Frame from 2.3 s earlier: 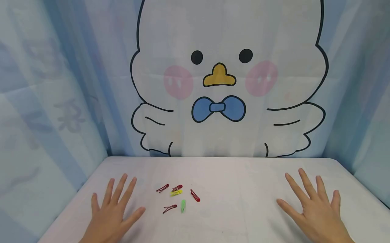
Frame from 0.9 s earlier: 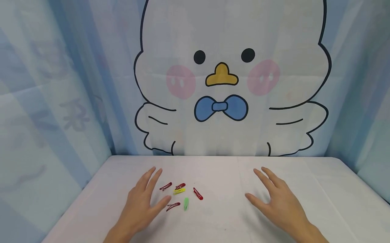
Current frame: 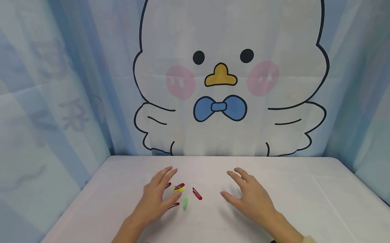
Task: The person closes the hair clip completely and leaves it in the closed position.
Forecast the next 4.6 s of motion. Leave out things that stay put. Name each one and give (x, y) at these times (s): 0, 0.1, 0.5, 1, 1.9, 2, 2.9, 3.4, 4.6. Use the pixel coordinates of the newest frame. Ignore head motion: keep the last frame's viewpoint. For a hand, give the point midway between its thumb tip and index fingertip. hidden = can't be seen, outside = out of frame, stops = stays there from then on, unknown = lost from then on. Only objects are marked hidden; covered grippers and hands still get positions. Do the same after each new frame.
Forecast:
red snap hair clip: (197, 194) (197, 194) (197, 194) (197, 194) (196, 193) (196, 193) (197, 193) (200, 193) (209, 201)
left hand: (181, 180) (181, 179) (182, 176) (184, 175) (185, 179) (185, 179) (187, 181) (194, 187) (207, 200)
right hand: (226, 181) (223, 182) (213, 185) (202, 189) (199, 195) (198, 195) (200, 195) (202, 194) (212, 200)

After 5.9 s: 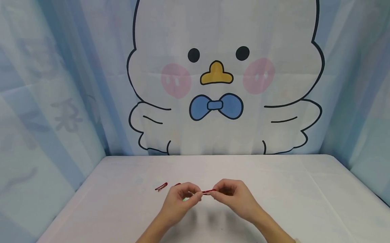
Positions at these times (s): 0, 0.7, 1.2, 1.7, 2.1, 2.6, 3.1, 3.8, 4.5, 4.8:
red snap hair clip: (208, 192) (209, 192) (209, 193) (208, 194) (209, 193) (208, 192) (209, 191) (222, 183) (235, 180) (239, 179)
left hand: (204, 192) (204, 193) (203, 193) (203, 193) (203, 193) (192, 184) (172, 175) (161, 174) (163, 182) (162, 184)
right hand: (212, 193) (211, 194) (211, 193) (211, 194) (212, 194) (212, 193) (215, 191) (226, 184) (238, 180) (242, 180)

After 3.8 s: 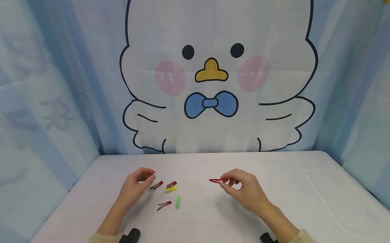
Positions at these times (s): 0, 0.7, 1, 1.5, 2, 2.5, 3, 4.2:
red snap hair clip: (218, 181) (230, 177) (234, 177) (237, 176) (239, 178) (239, 180) (237, 181) (236, 182)
red snap hair clip: (157, 186) (157, 186) (157, 186) (157, 184) (157, 184) (157, 184) (163, 182) (179, 182)
left hand: (156, 173) (158, 181) (158, 183) (158, 186) (157, 187) (157, 186) (162, 184) (178, 183)
right hand: (221, 182) (233, 178) (237, 177) (239, 176) stops

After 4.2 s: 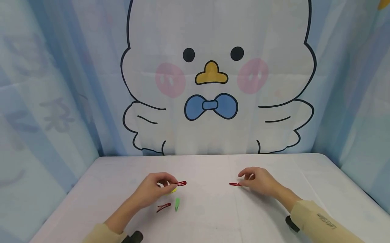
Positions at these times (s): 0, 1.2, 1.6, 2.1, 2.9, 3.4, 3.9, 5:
red snap hair clip: (180, 184) (196, 180) (204, 180) stops
left hand: (178, 184) (194, 180) (201, 181) stops
right hand: (240, 180) (217, 177) (211, 180) stops

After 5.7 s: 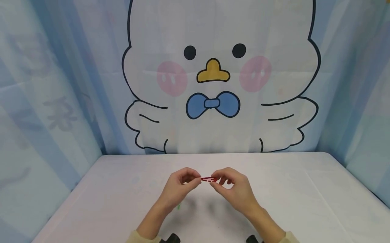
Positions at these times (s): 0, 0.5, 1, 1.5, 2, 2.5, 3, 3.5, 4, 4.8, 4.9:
red snap hair clip: (208, 179) (214, 181) (226, 183) (236, 184) (239, 186) (240, 187) stops
red snap hair clip: hidden (167, 205) (167, 205) (167, 205) (167, 205) (167, 205) (167, 205) (167, 204) (166, 207) (172, 196) (175, 195)
left hand: (202, 177) (191, 180) (181, 184) (170, 189) (167, 194) (168, 200) (166, 205) (165, 205) (164, 206) (171, 197) (173, 195)
right hand: (212, 179) (218, 181) (228, 184) (238, 184) (241, 186) (241, 186) (242, 187) (243, 187) (247, 180) (240, 170) (238, 170)

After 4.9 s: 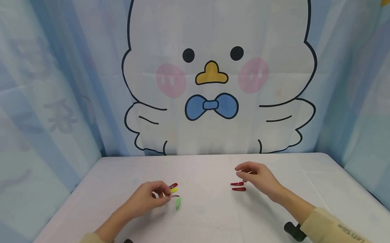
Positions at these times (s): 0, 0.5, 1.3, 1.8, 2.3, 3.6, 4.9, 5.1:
red snap hair clip: (174, 196) (183, 190) (198, 179) (202, 178) (203, 179) (204, 183) stops
left hand: (172, 196) (182, 189) (195, 180) (199, 178) (200, 178) (200, 184) stops
right hand: (237, 171) (227, 171) (215, 175) (207, 178) (206, 179) (207, 183) stops

